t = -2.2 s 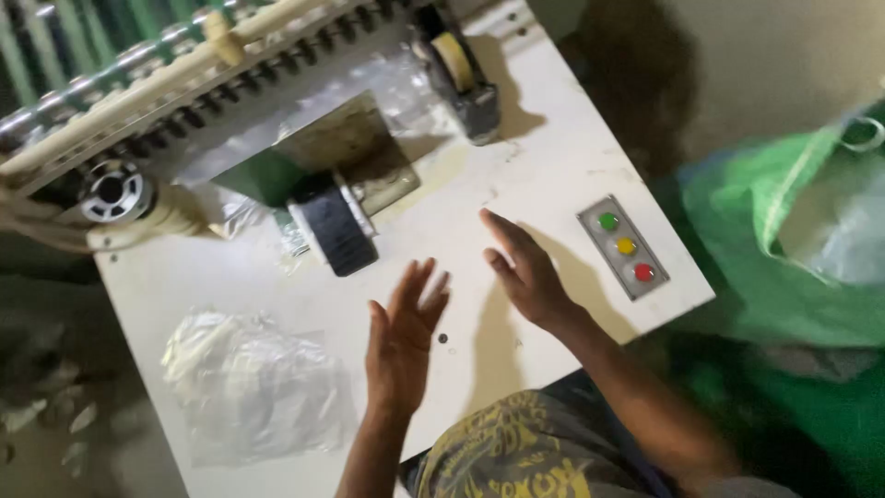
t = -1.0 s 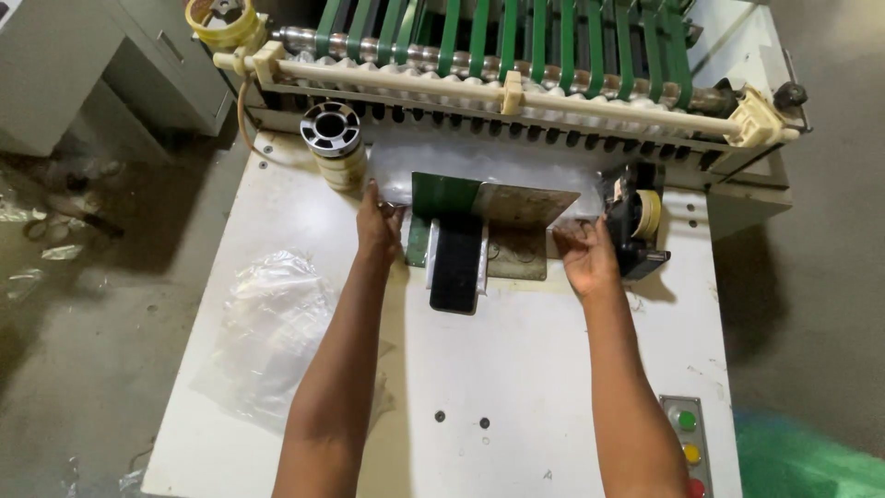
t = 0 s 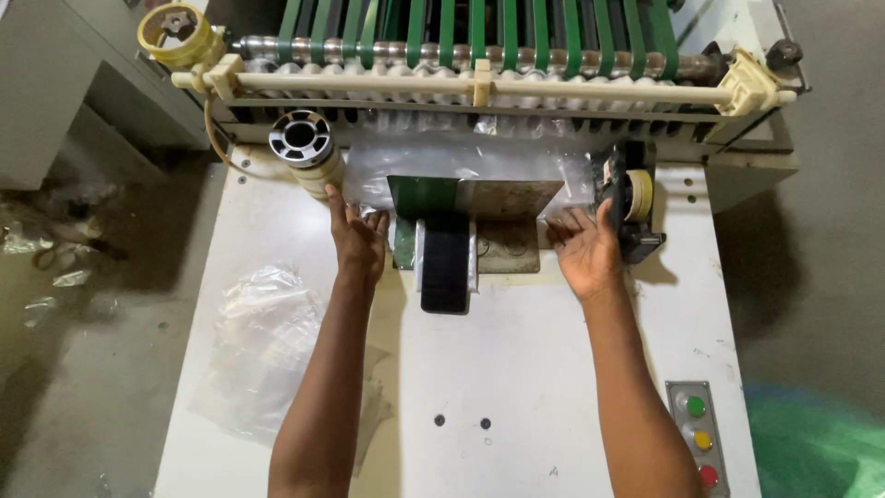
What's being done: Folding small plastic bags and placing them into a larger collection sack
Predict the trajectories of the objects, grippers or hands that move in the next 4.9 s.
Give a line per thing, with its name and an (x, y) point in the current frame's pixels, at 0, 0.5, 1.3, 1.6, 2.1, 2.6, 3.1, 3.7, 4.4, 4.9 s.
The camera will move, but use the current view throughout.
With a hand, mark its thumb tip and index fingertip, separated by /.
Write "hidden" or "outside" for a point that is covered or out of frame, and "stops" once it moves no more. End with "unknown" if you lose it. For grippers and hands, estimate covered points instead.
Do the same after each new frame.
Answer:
stack of clear plastic bags: (387, 166) (403, 160) (471, 339) (518, 381) (520, 377) outside (489, 491) (455, 480) (500, 440) (494, 411)
stack of clear plastic bags: (546, 166) (555, 168) (597, 333) stops
left hand: (317, 180)/(351, 197) (426, 168)/(410, 181) (454, 358)/(445, 324) (487, 368)/(471, 329) (529, 419)/(448, 364) (483, 479)/(486, 473) outside (458, 465)/(445, 448) (380, 420)/(376, 383) (323, 425)/(334, 428)
right hand: (613, 199)/(578, 210) (542, 210)/(543, 200) (585, 431)/(590, 350) (514, 383)/(514, 359) (526, 387)/(531, 375) outside/(526, 488) outside/(523, 434) outside/(477, 465) (515, 451)/(511, 416) (503, 417)/(503, 395)

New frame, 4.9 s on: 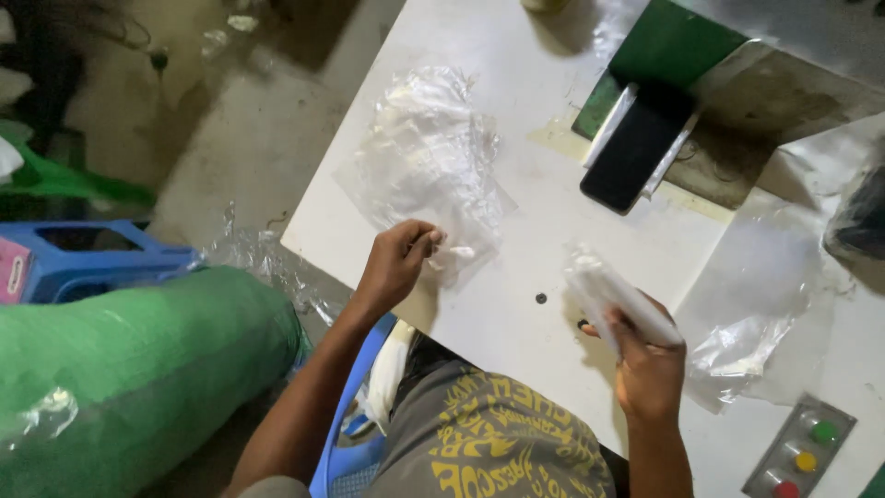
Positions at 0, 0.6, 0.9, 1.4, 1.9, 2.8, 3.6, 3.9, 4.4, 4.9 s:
stack of clear plastic bags: (619, 302) (608, 324) (587, 290) (583, 290) (593, 311) (564, 322) (599, 322) (627, 257) (618, 286) (631, 304)
single clear plastic bag: (449, 228) (589, 250) (548, 260) (577, 282) (593, 310) (560, 322) (594, 320) (621, 254) (613, 284) (625, 302)
left hand: (435, 234)/(441, 242) (562, 303)/(574, 262) (585, 291)/(601, 278) (617, 376)/(645, 359) (584, 325)/(588, 264) (566, 317)/(575, 280) (611, 318)/(637, 285) (599, 272)/(635, 273) (604, 318)/(625, 309) (639, 346)/(646, 346)
right hand: (608, 314)/(617, 295) (620, 353)/(625, 317) (589, 301)/(617, 285) (613, 347)/(605, 318) (655, 301)/(667, 274) (598, 322)/(605, 295) (620, 318)/(622, 314) outside outside (651, 346)/(659, 343)

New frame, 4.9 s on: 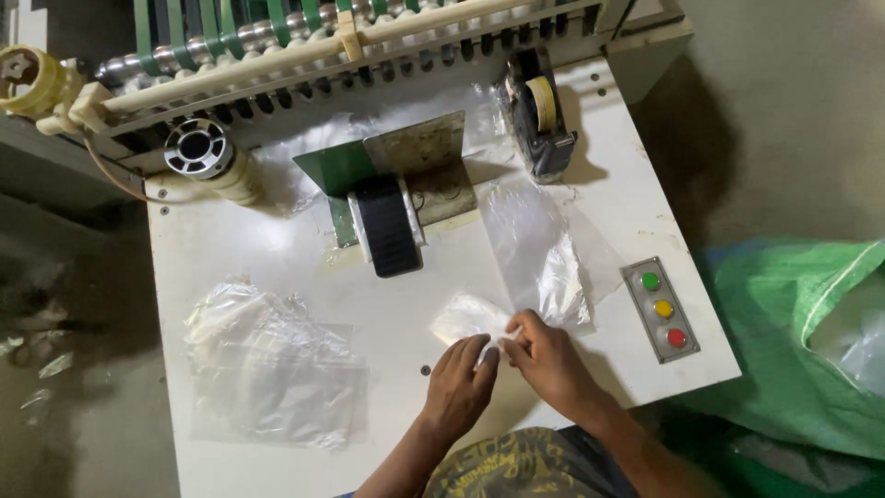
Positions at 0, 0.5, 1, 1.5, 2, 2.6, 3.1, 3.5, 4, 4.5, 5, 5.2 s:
stack of clear plastic bags: (473, 325) (562, 313) stops
stack of clear plastic bags: (536, 256) (536, 256) (540, 260) (500, 351) (469, 418) (452, 419) (437, 364) (443, 387) (422, 418) (509, 324) (431, 360) (408, 330)
single clear plastic bag: (473, 325) (562, 313) stops
single clear plastic bag: hidden hidden hidden hidden hidden hidden hidden (282, 396) (330, 405) (436, 337) (385, 335) (402, 327)
left hand: (490, 353)/(492, 350) (478, 306)/(455, 271) (491, 268)/(495, 264) (452, 361)/(439, 321) (441, 459)/(438, 494) (432, 413)/(427, 417) (419, 367)/(406, 348) (332, 399)/(314, 400) (378, 412)/(386, 402) (389, 384)/(409, 361) (413, 352)/(418, 343) (451, 375)/(457, 365)
right hand: (502, 343)/(507, 336) (565, 266)/(597, 236) (543, 247)/(549, 247) (545, 348)/(503, 337) (502, 388)/(492, 333) (489, 381)/(461, 393) (445, 392)/(446, 346) (456, 394)/(436, 370) (430, 426)/(415, 403) (500, 348)/(493, 325) (429, 365)/(428, 348) (460, 340)/(443, 331)

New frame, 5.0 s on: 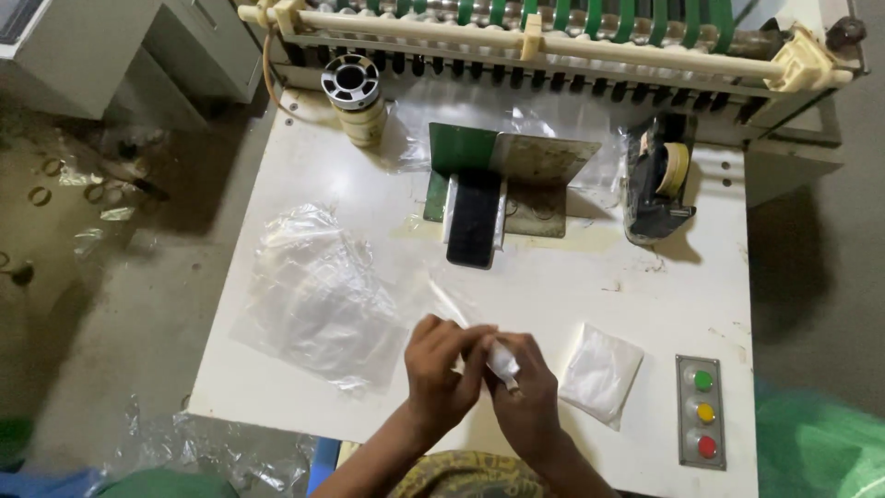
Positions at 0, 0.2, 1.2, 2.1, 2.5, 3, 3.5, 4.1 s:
stack of clear plastic bags: (491, 353) (473, 316) (495, 342) (490, 396) (494, 414) (512, 338) (516, 342) (543, 336)
single clear plastic bag: (459, 311) (468, 311) (495, 342) (490, 396) (494, 414) (512, 338) (516, 342) (543, 336)
left hand: (488, 337)/(493, 331) (507, 373)/(515, 368) (490, 369)/(489, 325) (495, 371)/(488, 358) (492, 392)/(491, 382) (488, 335)/(507, 319) (495, 365)/(515, 356) (545, 380)/(550, 374)
right hand: (480, 356)/(488, 341) (511, 348)/(496, 333) (472, 394)/(484, 340) (505, 379)/(505, 360) (504, 402)/(504, 391) (592, 291)/(595, 276) (688, 189)/(672, 199) (557, 365)/(567, 362)

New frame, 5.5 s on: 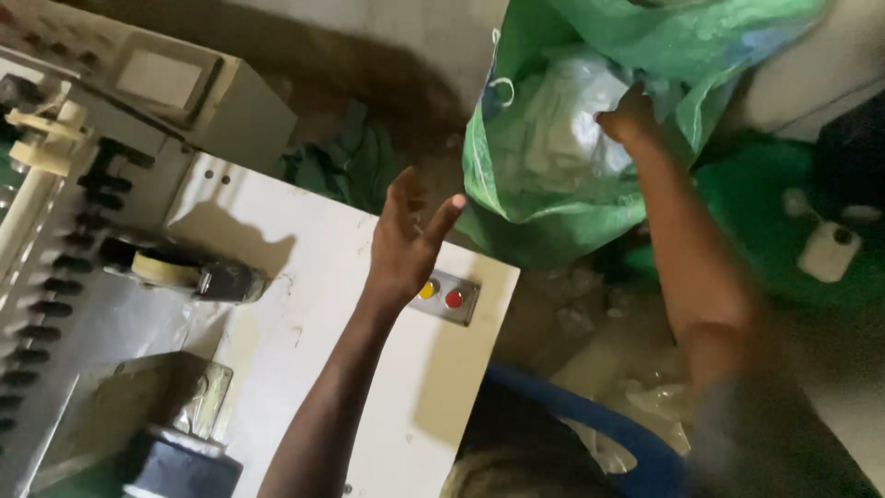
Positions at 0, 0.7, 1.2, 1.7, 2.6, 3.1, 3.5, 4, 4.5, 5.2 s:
green woven sack: (602, 125) (608, 160) (613, 161) (589, 175) (514, 218) (514, 218) (514, 218) (514, 218) (514, 218) hidden
stack of clear plastic bags: hidden hidden hidden (40, 371) (121, 334) (158, 319) (304, 380) (301, 367) stops
left hand: (460, 199)/(412, 171) (533, 225)/(512, 191) (538, 177)/(522, 176) outside/(230, 473) outside outside outside outside outside outside
right hand: (584, 114)/(621, 92) (531, 150)/(556, 96) (545, 168)/(562, 113) unknown

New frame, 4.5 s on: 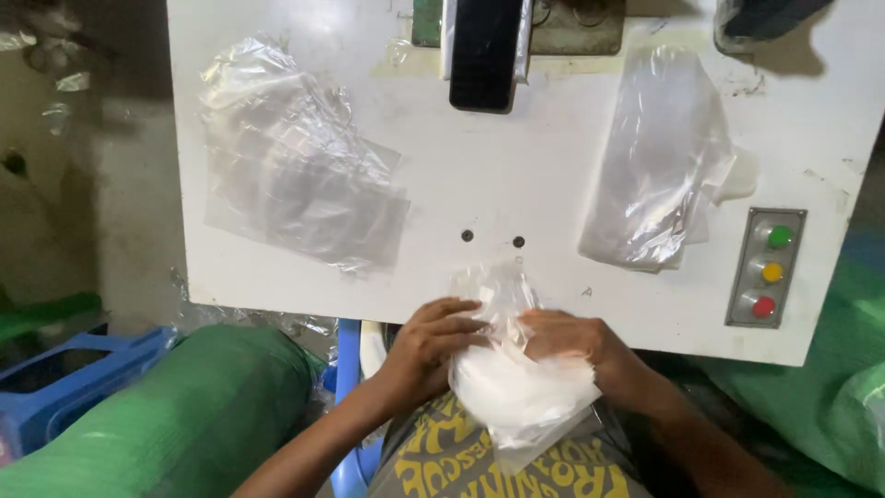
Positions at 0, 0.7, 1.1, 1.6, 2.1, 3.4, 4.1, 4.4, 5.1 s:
stack of clear plastic bags: (514, 373) (473, 338) (480, 288) (465, 267) (516, 246) (520, 224) (454, 231) (483, 217) (523, 207)
single clear plastic bag: hidden hidden hidden hidden (337, 226) (443, 239) (456, 198) (494, 201) (517, 219)
left hand: (477, 349)/(487, 343) (449, 338)/(461, 323) (488, 265)/(469, 235) (456, 244)/(453, 199) (301, 225)/(306, 224) (425, 268)/(445, 264) (502, 260)/(513, 247) (553, 287)/(567, 268) (515, 247)/(503, 192)
right hand: (530, 371)/(523, 350) (521, 351)/(487, 333) (525, 282)/(523, 268) (508, 264)/(517, 226) (541, 253)/(543, 217) (525, 243)/(521, 218) (539, 237)/(537, 235) (552, 231)/(540, 221) (519, 253)/(521, 206)

